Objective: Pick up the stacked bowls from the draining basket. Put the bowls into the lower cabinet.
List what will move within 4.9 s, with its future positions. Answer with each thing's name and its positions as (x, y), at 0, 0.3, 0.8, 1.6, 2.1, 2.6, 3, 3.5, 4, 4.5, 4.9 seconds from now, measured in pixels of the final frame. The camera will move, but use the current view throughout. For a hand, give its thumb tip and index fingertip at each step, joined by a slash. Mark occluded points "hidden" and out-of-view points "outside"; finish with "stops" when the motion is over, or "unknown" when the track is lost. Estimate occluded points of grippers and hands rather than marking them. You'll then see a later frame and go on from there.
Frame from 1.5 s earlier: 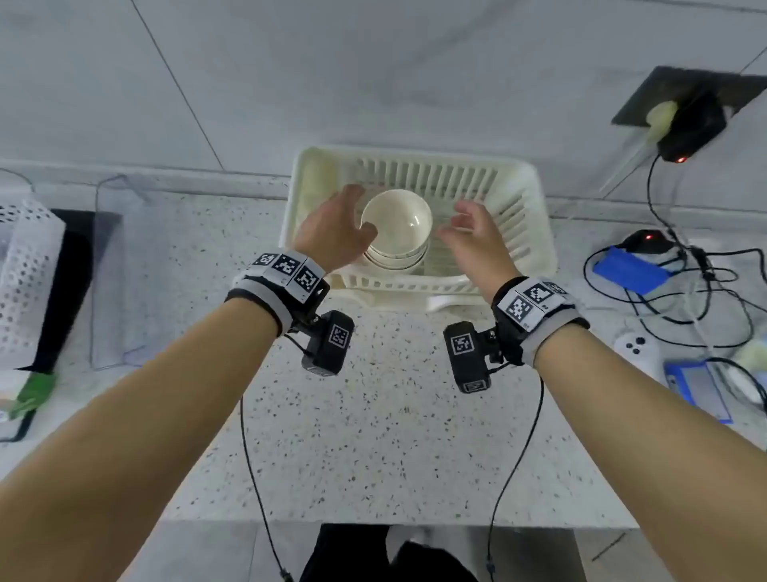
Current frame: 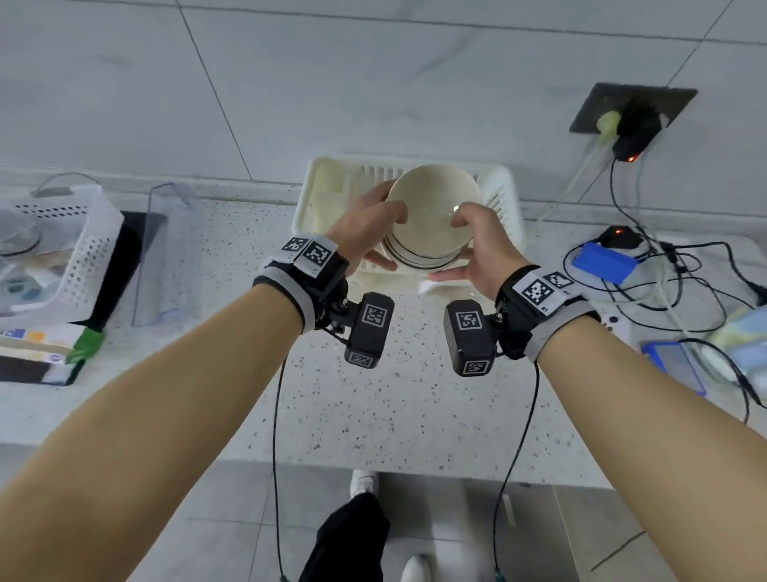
stack of white bowls: (431, 216) (462, 321) (433, 461) (417, 581) (408, 473) (409, 428) (405, 423) stops
left hand: (401, 223)/(404, 189) (426, 336)/(428, 285) (397, 487)/(405, 418) outside/(401, 543) (390, 478)/(395, 456) (396, 428)/(399, 427) (389, 426)/(396, 419) (408, 437)/(396, 403) stops
right hand: (448, 224)/(440, 216) (486, 333)/(472, 312) (451, 485)/(451, 433) outside/(430, 551) (418, 477)/(418, 462) (421, 418)/(420, 416) (420, 410)/(419, 404) (399, 430)/(425, 395) (397, 434)/(418, 403) (396, 437)/(417, 402) (398, 432)/(422, 398)

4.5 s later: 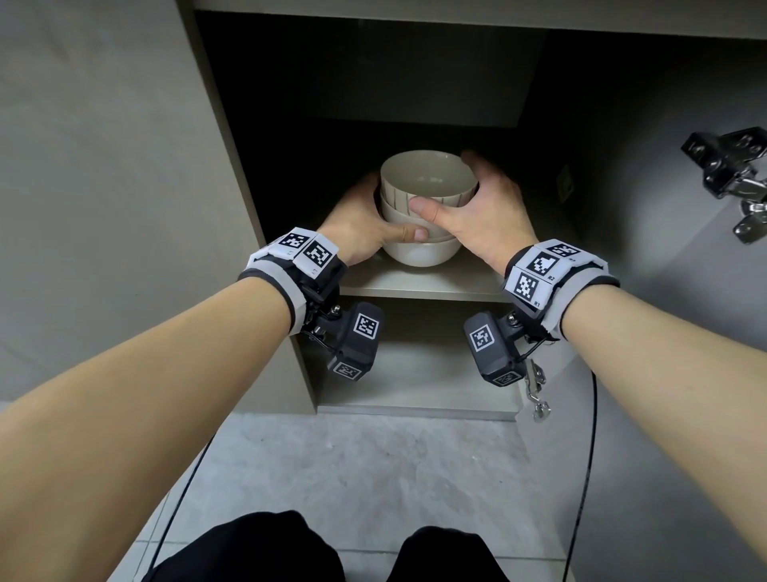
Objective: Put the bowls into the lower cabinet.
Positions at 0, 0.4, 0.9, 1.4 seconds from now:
left hand: (425, 237)/(402, 181) (430, 235)/(403, 178) (429, 234)/(402, 180) (407, 251)/(366, 194)
right hand: (410, 197)/(449, 162) (413, 198)/(458, 156) (416, 201)/(463, 154) (502, 192)/(505, 181)

